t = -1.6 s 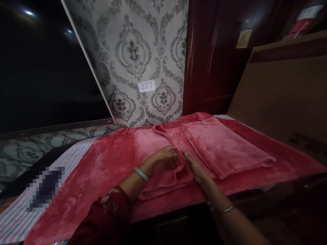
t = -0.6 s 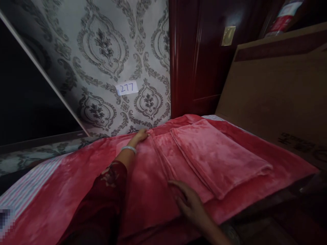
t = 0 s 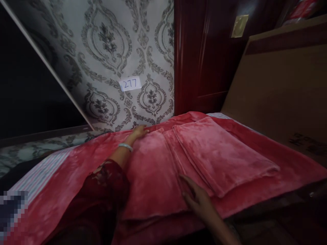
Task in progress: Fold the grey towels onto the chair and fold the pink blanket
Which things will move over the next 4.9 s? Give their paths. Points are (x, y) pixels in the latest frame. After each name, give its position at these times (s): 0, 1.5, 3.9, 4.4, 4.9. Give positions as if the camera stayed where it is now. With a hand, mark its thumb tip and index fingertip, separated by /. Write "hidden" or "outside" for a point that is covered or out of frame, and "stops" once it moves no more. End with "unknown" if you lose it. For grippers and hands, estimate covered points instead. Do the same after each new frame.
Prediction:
right hand: (183, 191)/(178, 176) (172, 156)/(174, 145) (165, 147)/(162, 136) (166, 147)/(164, 137) (167, 154)/(169, 139)

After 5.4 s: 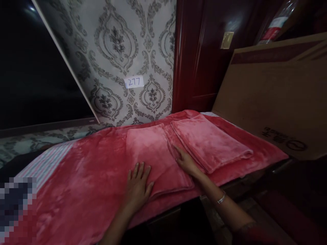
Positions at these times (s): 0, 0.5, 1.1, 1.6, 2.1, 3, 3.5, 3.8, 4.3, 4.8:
left hand: (151, 181)/(150, 168) (149, 180)/(149, 169) (157, 129)/(157, 128) (158, 126)/(157, 127) (174, 118)/(173, 120) (189, 127)/(185, 119) (196, 139)/(188, 128) (196, 138)/(188, 128) (175, 126)/(175, 122) (172, 127)/(172, 124)
right hand: (178, 158)/(172, 144) (157, 177)/(155, 160) (176, 165)/(174, 152) (182, 163)/(176, 153) (200, 164)/(195, 152) unknown

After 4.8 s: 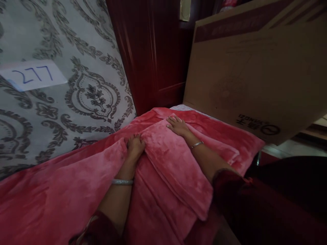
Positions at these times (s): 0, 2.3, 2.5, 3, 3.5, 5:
pink fleece blanket: (148, 177) (150, 183) (149, 184) (151, 185) (155, 180) outside
left hand: (141, 141)/(141, 135) (121, 140)/(120, 141) (123, 143)/(121, 140) (127, 147)/(123, 139) (147, 145)/(143, 137) (49, 176)/(87, 170)
right hand: (166, 125)/(166, 120) (175, 228)/(156, 210) outside/(141, 214) outside/(148, 226) (187, 226)/(177, 203) outside

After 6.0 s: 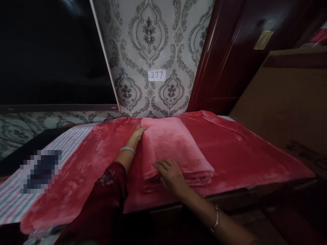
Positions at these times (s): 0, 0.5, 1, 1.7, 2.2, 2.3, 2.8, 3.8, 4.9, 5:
pink fleece blanket: (171, 150) (169, 149) (176, 145) (209, 152) (215, 141) (204, 124) (175, 136) (169, 152) stops
right hand: (161, 174)/(151, 166) (151, 188)/(145, 167) (177, 170)/(163, 154) (268, 149)/(275, 124) (272, 117)/(283, 93) (253, 101)/(257, 86) (223, 146)/(221, 139) (210, 166)/(209, 156) (178, 168)/(174, 155) (177, 167)/(174, 154)

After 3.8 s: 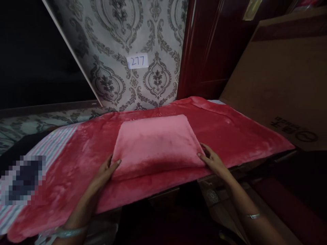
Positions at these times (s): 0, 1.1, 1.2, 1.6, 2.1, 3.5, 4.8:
left hand: (120, 158)/(117, 152) (156, 160)/(154, 144) (156, 160)/(154, 144) (148, 141)/(144, 128) (145, 138)/(140, 129) (153, 135)/(152, 128) (140, 128)/(136, 123)
right hand: (197, 152)/(197, 142) (167, 158)/(162, 146) (167, 158)/(163, 146) (169, 136)/(167, 125) (169, 133)/(169, 125) (156, 135)/(153, 129) (171, 125)/(172, 119)

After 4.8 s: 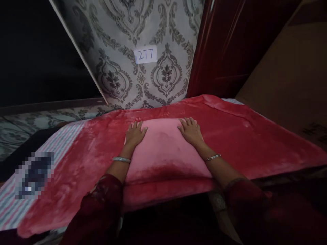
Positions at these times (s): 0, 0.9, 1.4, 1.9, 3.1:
pink fleece blanket: (165, 147) (172, 153) (162, 141) (154, 145) (153, 144)
left hand: (146, 128)/(142, 122) (136, 140)/(131, 133) (120, 132)/(113, 121) unknown

